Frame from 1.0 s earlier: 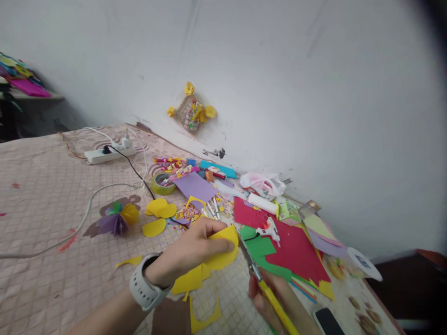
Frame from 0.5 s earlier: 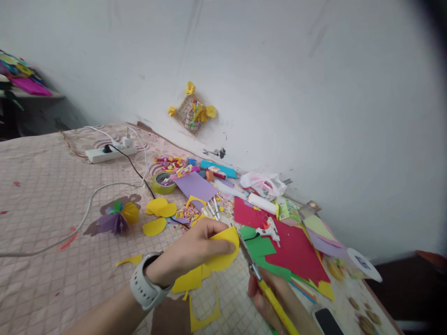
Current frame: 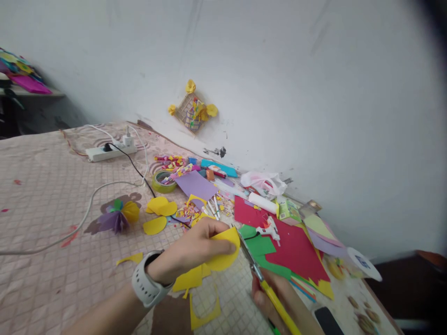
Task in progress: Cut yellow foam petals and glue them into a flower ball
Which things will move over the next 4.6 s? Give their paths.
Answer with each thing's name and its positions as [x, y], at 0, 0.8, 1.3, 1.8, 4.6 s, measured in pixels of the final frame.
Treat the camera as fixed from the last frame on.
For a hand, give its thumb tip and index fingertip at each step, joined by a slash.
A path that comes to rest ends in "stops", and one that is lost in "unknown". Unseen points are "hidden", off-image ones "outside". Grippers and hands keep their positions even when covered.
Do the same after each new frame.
scissors with red and yellow handles: [262, 281] [263, 281] [264, 281] [291, 279] [257, 279]
left hand: [238, 248]/[227, 255] [238, 248]/[226, 255] [238, 249]/[228, 257] [239, 244]/[227, 252] [242, 238]/[236, 254]
right hand: [254, 290]/[254, 299] [250, 288]/[249, 294] [251, 290]/[252, 296] [286, 288]/[274, 294] [242, 296]/[246, 296]

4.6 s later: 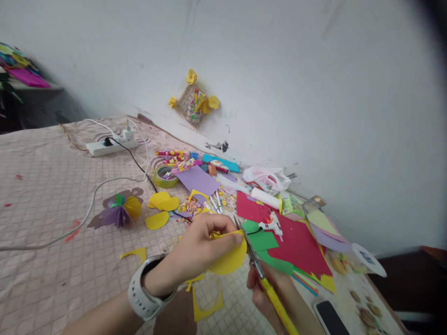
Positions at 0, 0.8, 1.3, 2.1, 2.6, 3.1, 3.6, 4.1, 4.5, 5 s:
scissors with red and yellow handles: [261, 276] [273, 277] [282, 277] [283, 277] [241, 281] [236, 294] [257, 296] stops
large yellow foam petal: [229, 255] [227, 256] [230, 258] [229, 261] [215, 243] [172, 224] [156, 221] stops
yellow foam rectangle: [191, 276] [191, 276] [191, 276] [191, 276] [191, 276] [191, 276] [191, 276] [197, 276] [218, 261] hidden
left hand: [247, 235]/[240, 251] [245, 239]/[232, 255] [247, 245]/[240, 257] [247, 249]/[235, 259] [228, 233]/[216, 243] [182, 217]/[169, 223] [189, 238]/[190, 231] [186, 248]/[188, 240] [192, 230]/[189, 231] [232, 210]/[220, 216]
right hand: [245, 292]/[250, 292] [261, 293]/[269, 292] [277, 304]/[283, 298] [274, 298]/[290, 300] [233, 280]/[236, 274] [241, 302]/[237, 285] [207, 257]/[208, 252] [204, 252]/[204, 251] [211, 243]/[208, 243] [240, 244]/[232, 238]

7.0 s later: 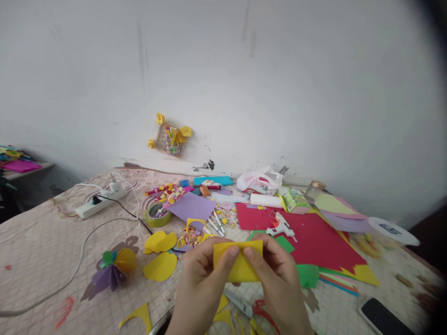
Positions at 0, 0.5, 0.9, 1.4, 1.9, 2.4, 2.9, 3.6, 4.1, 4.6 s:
yellow foam rectangle: [238, 261] [239, 261] [239, 261] [240, 267] [238, 263] [232, 252] [230, 255] [237, 237] [233, 238] [229, 241]
left hand: [239, 248]/[243, 256] [241, 247]/[246, 254] [241, 248]/[244, 258] [242, 252]/[244, 267] [239, 247]/[238, 260] [235, 242]/[231, 247] [240, 248]/[234, 253] [229, 235]/[223, 243] [224, 229]/[221, 238] [211, 223]/[211, 234]
right hand: [245, 248]/[247, 257] [245, 249]/[249, 261] [248, 249]/[250, 261] [248, 254]/[252, 265] [246, 250]/[254, 266] [243, 245]/[251, 260] [240, 251]/[249, 259] [247, 239]/[252, 249] [243, 240]/[249, 251] [239, 242]/[246, 254]

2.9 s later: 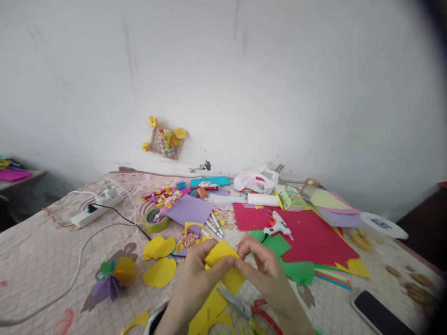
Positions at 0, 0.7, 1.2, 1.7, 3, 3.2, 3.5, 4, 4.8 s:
yellow foam rectangle: [226, 264] [232, 246] [229, 247] [225, 250] [238, 244] [239, 240] [242, 239] [267, 226] [251, 235]
small yellow foam petal: [166, 248] [166, 248] [166, 248] [166, 248] [166, 248] [166, 248] [166, 248] [166, 248] [177, 233]
left hand: [236, 257]/[230, 261] [224, 244]/[219, 252] [219, 239]/[217, 247] [207, 233]/[207, 243] [231, 248]/[225, 263] [230, 247]/[226, 263] [234, 253]/[230, 264] [207, 244]/[206, 251] [178, 231]/[175, 237]
right hand: [236, 259]/[245, 267] [243, 246]/[248, 256] [239, 247]/[245, 258] [235, 249]/[242, 261] [247, 241]/[254, 252] [248, 240]/[255, 251] [251, 239]/[257, 249] [275, 232]/[278, 238] [261, 242]/[264, 248]

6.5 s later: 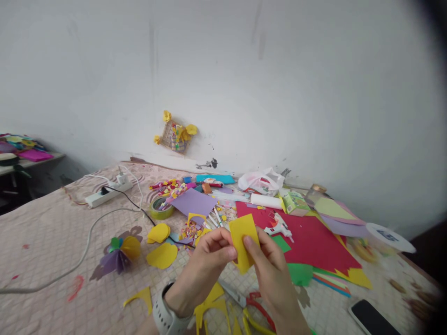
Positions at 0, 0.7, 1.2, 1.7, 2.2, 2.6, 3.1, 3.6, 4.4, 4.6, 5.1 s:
yellow foam rectangle: [244, 241] [239, 250] [247, 242] [249, 240] [242, 244] [243, 246] [241, 249] [248, 245] [247, 244] [253, 238] [247, 241]
left hand: [239, 253]/[236, 248] [225, 237]/[227, 239] [240, 252]/[236, 249] [248, 261]/[237, 261] [236, 244]/[228, 253] [231, 239]/[229, 252] [227, 235]/[227, 245] [241, 253]/[235, 255] [238, 245]/[233, 257] [241, 252]/[236, 266] [239, 247]/[233, 261]
right hand: [244, 238]/[241, 237] [236, 245]/[226, 236] [247, 234]/[245, 240] [250, 230]/[249, 239] [241, 235]/[238, 239] [243, 237]/[239, 243] [239, 240]/[234, 246] [247, 236]/[246, 246] [245, 235]/[243, 241] [252, 232]/[251, 236] [245, 234]/[245, 243]

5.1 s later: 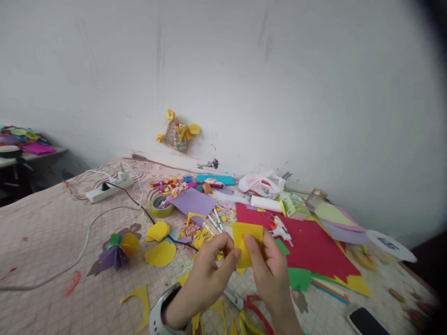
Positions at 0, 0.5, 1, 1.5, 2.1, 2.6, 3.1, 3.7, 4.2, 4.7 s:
scissors with red and yellow handles: [246, 306] [246, 306] [246, 306] [246, 306] [246, 306] [246, 306] [246, 306] [246, 306] [247, 310] [297, 271]
yellow foam rectangle: [248, 243] [252, 242] [241, 246] [237, 249] [236, 249] [236, 240] [235, 246] [239, 260] [210, 226] [214, 234]
left hand: [239, 248]/[233, 262] [244, 259]/[236, 272] [231, 241]/[225, 253] [228, 234]/[222, 242] [242, 253]/[241, 250] [242, 245]/[237, 248] [246, 258]/[243, 257] [250, 276]/[245, 286] [221, 232]/[223, 231] [225, 237]/[229, 235]
right hand: [246, 236]/[245, 244] [250, 234]/[247, 242] [241, 238]/[237, 242] [237, 240]/[232, 238] [241, 240]/[240, 248] [242, 241]/[237, 239] [240, 249]/[241, 256] [245, 261]/[249, 270] outside/[256, 316] [270, 269]/[277, 275]

